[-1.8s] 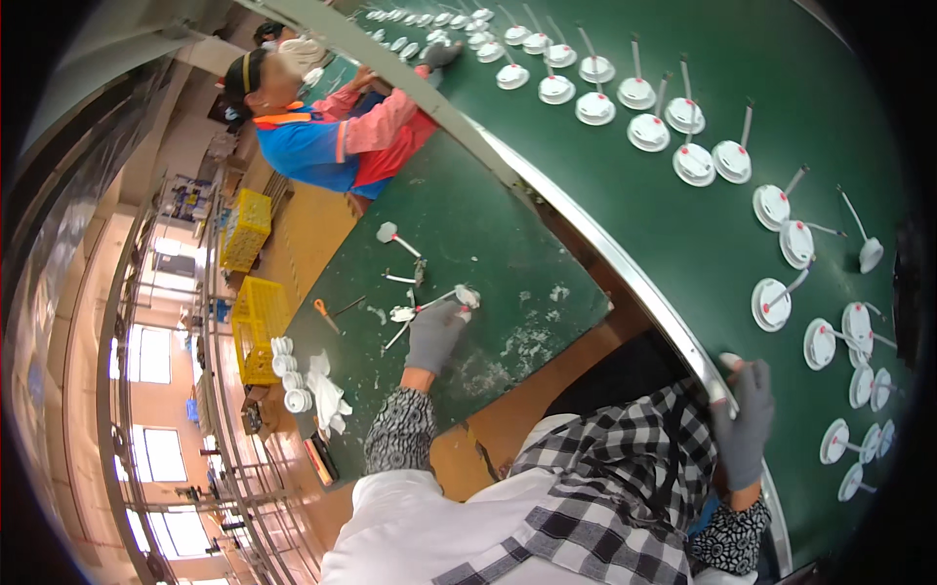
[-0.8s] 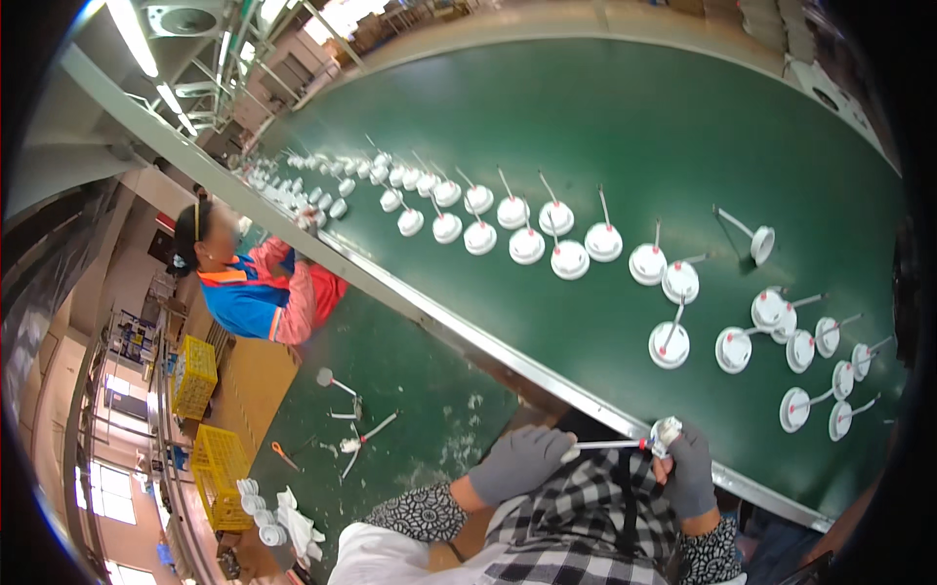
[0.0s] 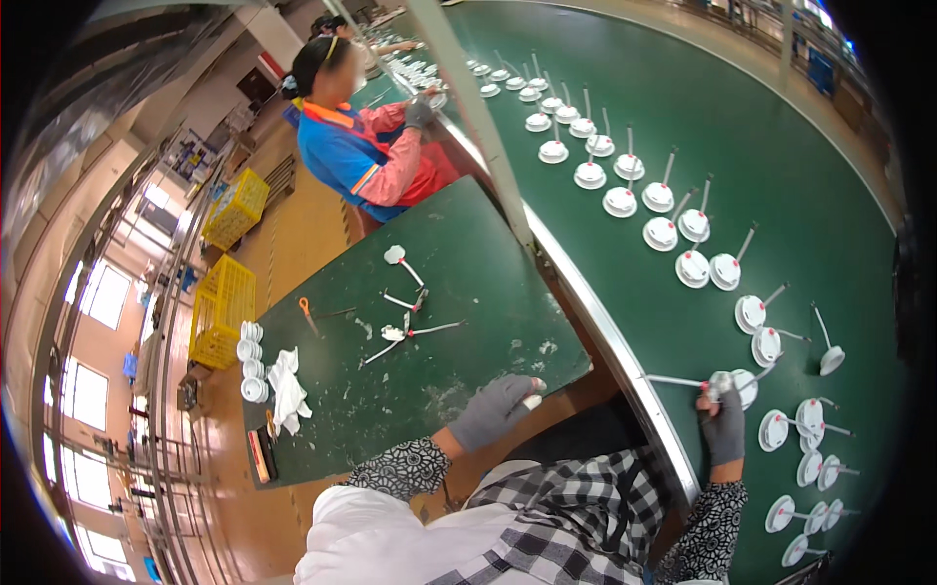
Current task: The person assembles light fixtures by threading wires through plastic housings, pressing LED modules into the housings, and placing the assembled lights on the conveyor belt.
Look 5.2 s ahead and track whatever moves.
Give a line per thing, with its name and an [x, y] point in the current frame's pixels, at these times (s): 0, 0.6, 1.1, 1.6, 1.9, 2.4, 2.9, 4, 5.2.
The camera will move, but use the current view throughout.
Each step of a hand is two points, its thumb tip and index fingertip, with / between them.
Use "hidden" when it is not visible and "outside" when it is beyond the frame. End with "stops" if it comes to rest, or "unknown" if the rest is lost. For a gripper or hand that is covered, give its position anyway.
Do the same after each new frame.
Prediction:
LED module with white wire: [717, 386] [771, 379] [776, 378] [774, 379] [775, 381] [771, 379] [775, 381] [759, 389] [763, 418]
LED module with white wire: [394, 254] [394, 254] [394, 254] [391, 257] [384, 269] [407, 302] [414, 345] [436, 304] [436, 304]
LED module with white wire: [422, 300] [422, 300] [422, 300] [422, 300] [422, 300] [428, 294] [433, 275] stops
LED module with white wire: [392, 333] [392, 333] [392, 333] [392, 333] [392, 333] [439, 378] [442, 372] [472, 329] [472, 329]
left hand: [535, 400]/[535, 389] [527, 384]/[529, 378] [458, 367]/[446, 354] [397, 271]/[388, 256] [397, 276]/[401, 274] [418, 310]/[424, 299] [443, 369]/[426, 348] [535, 371]/[533, 346] [525, 126]/[515, 110]
right hand: [728, 379]/[721, 384] [779, 380]/[768, 374] [779, 377]/[768, 370] [772, 385]/[762, 377] [775, 388]/[764, 382] [770, 382]/[758, 376] [771, 383]/[761, 380] [767, 387]/[758, 387] [766, 406]/[759, 394]

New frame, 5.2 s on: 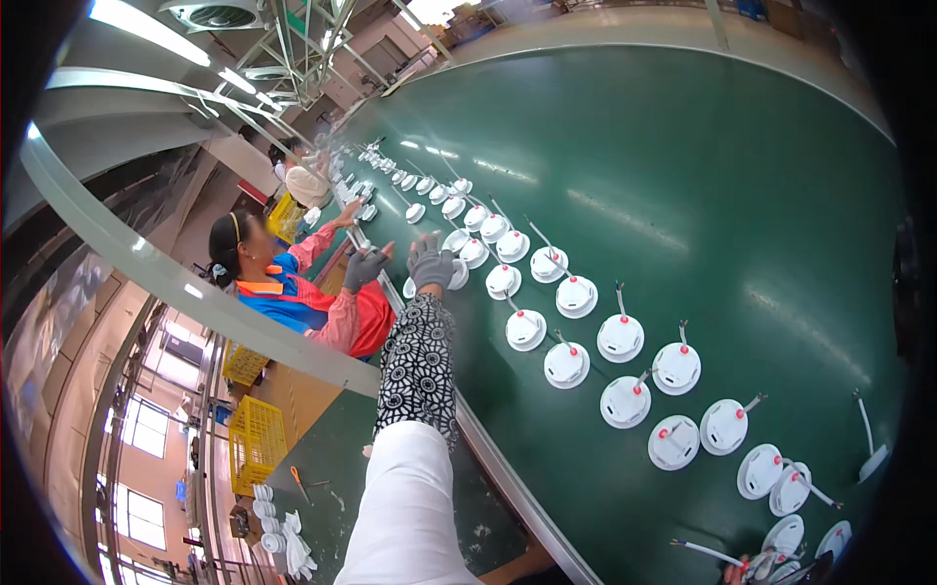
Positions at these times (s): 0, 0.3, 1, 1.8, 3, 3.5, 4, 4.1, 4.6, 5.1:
LED module with white wire: [761, 566] [763, 566] [760, 544] outside hidden outside outside outside outside outside
round white plastic housing: [451, 273] [453, 275] [516, 367] [645, 536] outside outside outside outside outside outside
left hand: [449, 251]/[435, 234] [454, 259]/[449, 253] [505, 382]/[494, 357] [620, 545]/[635, 511] outside outside outside outside outside outside
right hand: [769, 549]/[762, 536] [777, 557]/[771, 544] [770, 539]/[755, 548] outside unknown

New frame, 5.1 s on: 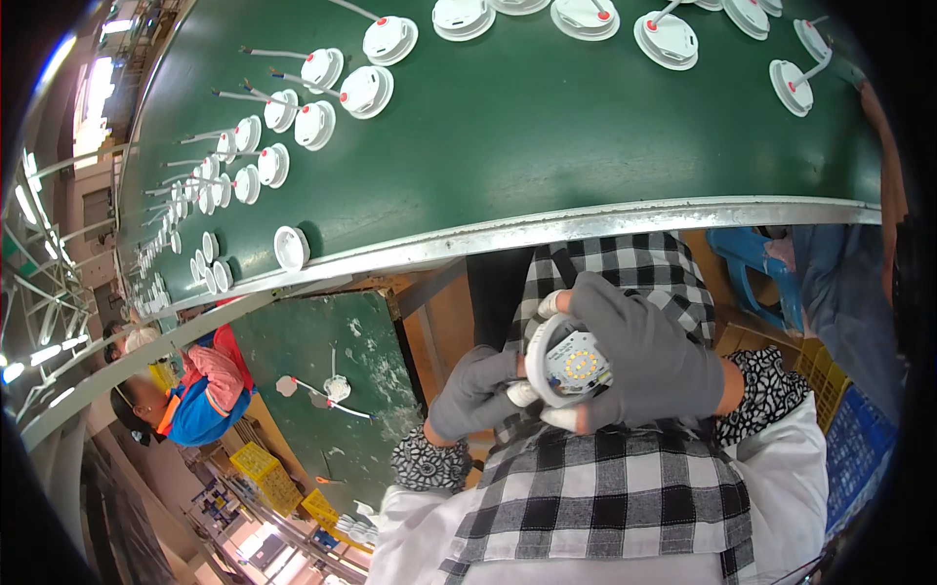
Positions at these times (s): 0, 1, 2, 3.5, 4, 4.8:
LED module with white wire: [577, 364] hidden [577, 419] [569, 409] [567, 397] [553, 377]
round white plastic housing: [565, 360] [592, 431] [564, 422] [565, 412] [569, 391] [558, 376]
left hand: [533, 391]/[546, 366] [556, 438]/[544, 477] [588, 486]/[585, 370] [574, 435]/[588, 375] [597, 439]/[579, 355] [579, 430]/[549, 337]
right hand: [562, 417]/[557, 302] [618, 471]/[599, 419] [627, 428]/[603, 426] [585, 414]/[588, 386] [574, 387]/[573, 389] [558, 377]/[539, 349]

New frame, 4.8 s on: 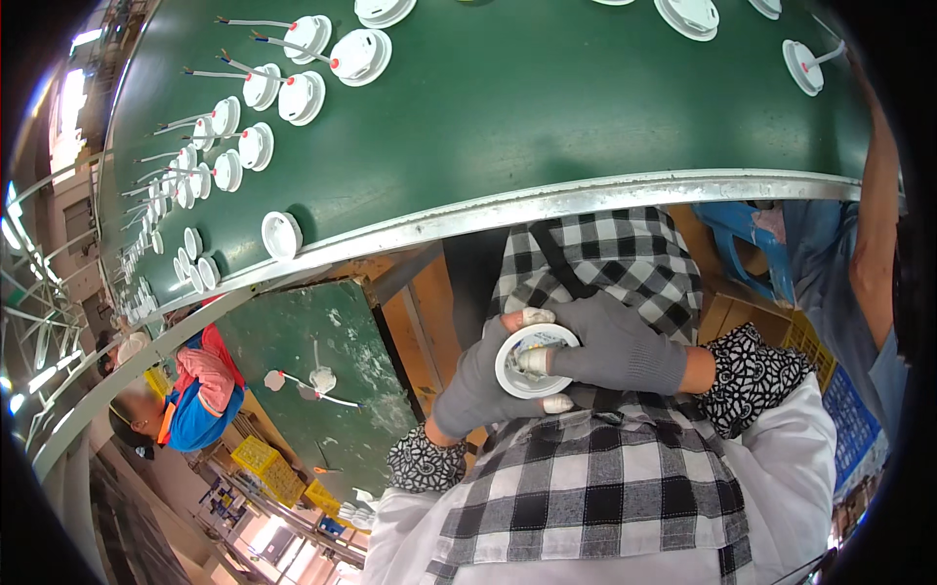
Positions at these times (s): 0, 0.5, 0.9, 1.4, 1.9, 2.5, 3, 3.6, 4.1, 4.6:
LED module with white wire: [536, 358] [526, 352] [534, 364] [538, 361] [565, 308] hidden hidden hidden hidden hidden
round white plastic housing: [537, 361] [527, 352] [536, 366] [539, 364] [575, 301] [509, 15] stops
LED module with white wire: hidden hidden hidden hidden hidden hidden hidden [376, 347] [536, 302] [603, 226]
left hand: [565, 411]/[530, 316] [573, 386]/[513, 311] [574, 393]/[518, 322] [583, 400]/[526, 321] [589, 360]/[536, 263] [328, 262]/[271, 261] [331, 358]/[321, 357] [332, 412]/[325, 397] [474, 329]/[486, 307] [483, 337]/[476, 326]
right hand: [540, 359]/[520, 330] [544, 360]/[532, 325] [531, 359]/[528, 341] [543, 361]/[529, 340] [568, 297]/[558, 282] [587, 37]/outside [516, 241]/[496, 225] [412, 371]/[374, 305] [531, 297]/[528, 310] [590, 222]/[594, 247]

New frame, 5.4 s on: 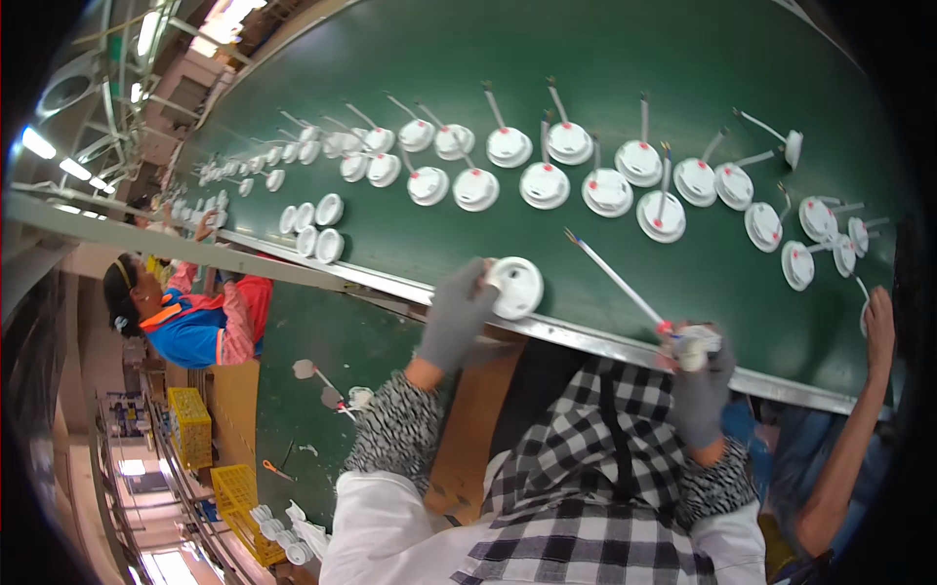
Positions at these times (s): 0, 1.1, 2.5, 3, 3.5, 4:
round white plastic housing: [514, 288] [555, 399] [575, 431] [586, 442] [601, 465] [618, 491]
LED module with white wire: [694, 345] [694, 436] [586, 437] [593, 448] hidden hidden
left hand: [496, 288]/[498, 273] [573, 428]/[533, 369] [539, 442]/[551, 419] [538, 452]/[551, 438] [565, 481]/[571, 470] [579, 484]/[574, 515]
right hand: [679, 348]/[675, 341] [678, 444]/[680, 437] [566, 472]/[606, 394] [573, 487]/[598, 399] [593, 502]/[593, 436] [603, 533]/[599, 486]

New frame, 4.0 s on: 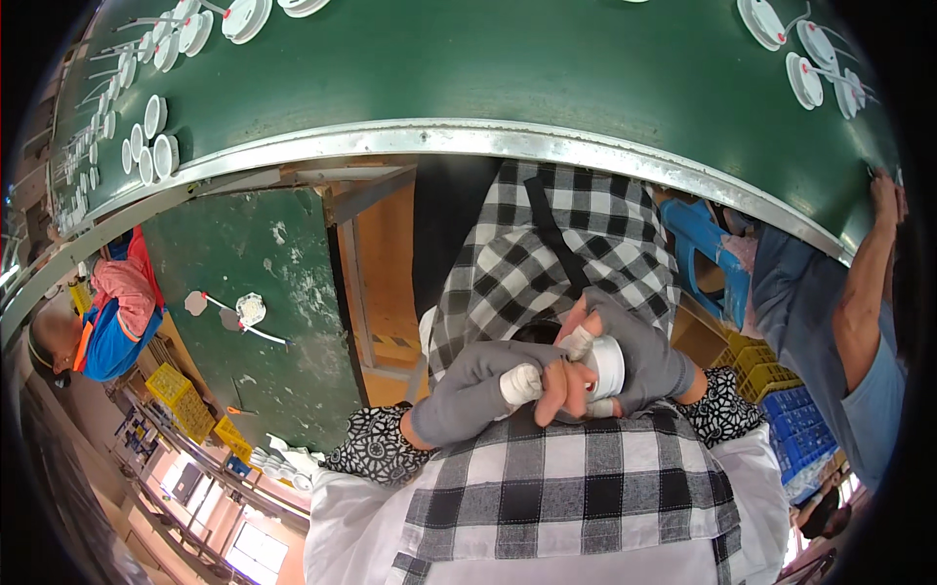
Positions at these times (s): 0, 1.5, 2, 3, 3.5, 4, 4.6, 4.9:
round white plastic housing: [602, 367] [534, 363] [534, 357] [525, 357] [521, 336] [519, 340] [519, 343] [522, 331]
LED module with white wire: hidden [534, 366] [531, 357] [525, 354] [520, 332] [517, 336] [516, 339] [520, 327]
left hand: [540, 377]/[544, 415] [554, 433]/[537, 306] [555, 421]/[535, 302] [522, 374]/[541, 305] [553, 395]/[528, 293] [545, 390]/[518, 285] [554, 397]/[510, 291] [562, 382]/[514, 277]
right hand: [589, 411]/[570, 349] [586, 392]/[577, 382] [577, 389]/[570, 368] [544, 361]/[525, 352] [532, 332]/[515, 309] [538, 335]/[521, 298] [529, 330]/[513, 301] [531, 321]/[516, 295]

